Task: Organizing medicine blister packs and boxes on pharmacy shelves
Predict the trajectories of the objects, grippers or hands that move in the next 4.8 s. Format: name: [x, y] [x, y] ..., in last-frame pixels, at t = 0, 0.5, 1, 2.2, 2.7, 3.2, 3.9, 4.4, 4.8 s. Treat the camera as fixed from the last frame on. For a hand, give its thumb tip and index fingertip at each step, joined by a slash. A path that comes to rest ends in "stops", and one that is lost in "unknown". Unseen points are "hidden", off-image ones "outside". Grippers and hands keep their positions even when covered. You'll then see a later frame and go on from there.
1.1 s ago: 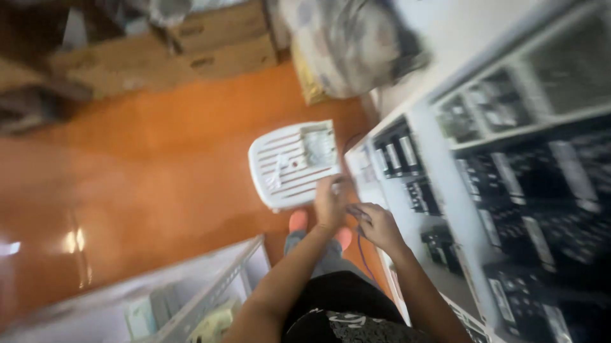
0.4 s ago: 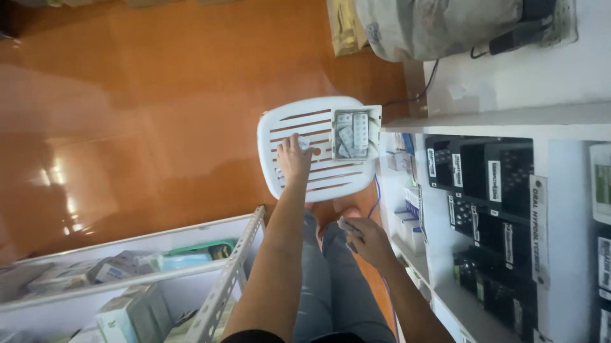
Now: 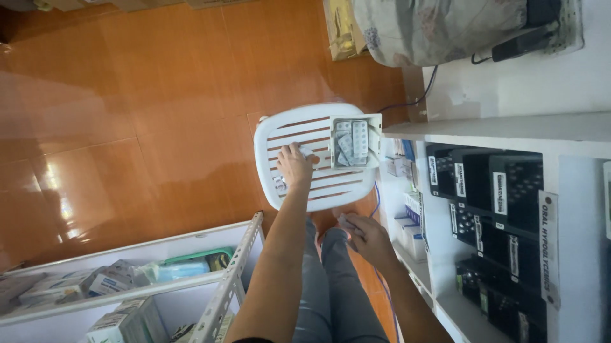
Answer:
small silver blister pack: [305, 151] [310, 149] [380, 210] [446, 254] outside hidden hidden hidden hidden
small grey wiping cloth: [346, 222] [345, 222] [396, 240] [452, 314] outside outside [379, 243] [325, 223] hidden
left hand: [312, 158]/[296, 148] [315, 151]/[303, 143] [363, 190]/[384, 179] [423, 222]/[442, 191] outside outside [315, 209]/[315, 207] [294, 187]/[279, 172] [283, 184]/[279, 175]
right hand: [350, 228]/[344, 215] [352, 231]/[348, 215] [396, 244]/[390, 229] [460, 335]/[447, 326] outside outside [379, 251]/[375, 238] [322, 229]/[324, 219] [295, 185]/[293, 168]

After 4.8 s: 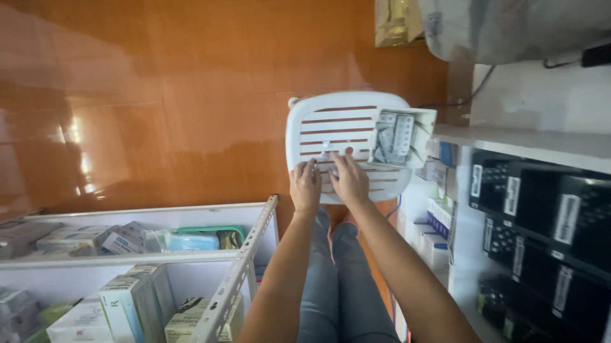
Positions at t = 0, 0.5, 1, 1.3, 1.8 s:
silver foil blister pack: [315, 168] [308, 162] [306, 164] [308, 163] [317, 155]
tiny white blister piece: [326, 146] [328, 153] [331, 152] [339, 154] [339, 155]
left hand: [316, 170]/[314, 159] [311, 167]/[304, 158] [308, 165]/[301, 159] [309, 162]/[304, 157] [318, 155]/[314, 150]
right hand: [330, 173]/[331, 154] [325, 157]/[326, 145] [328, 155]/[330, 146] [331, 154]/[333, 148] [334, 156]/[336, 151]

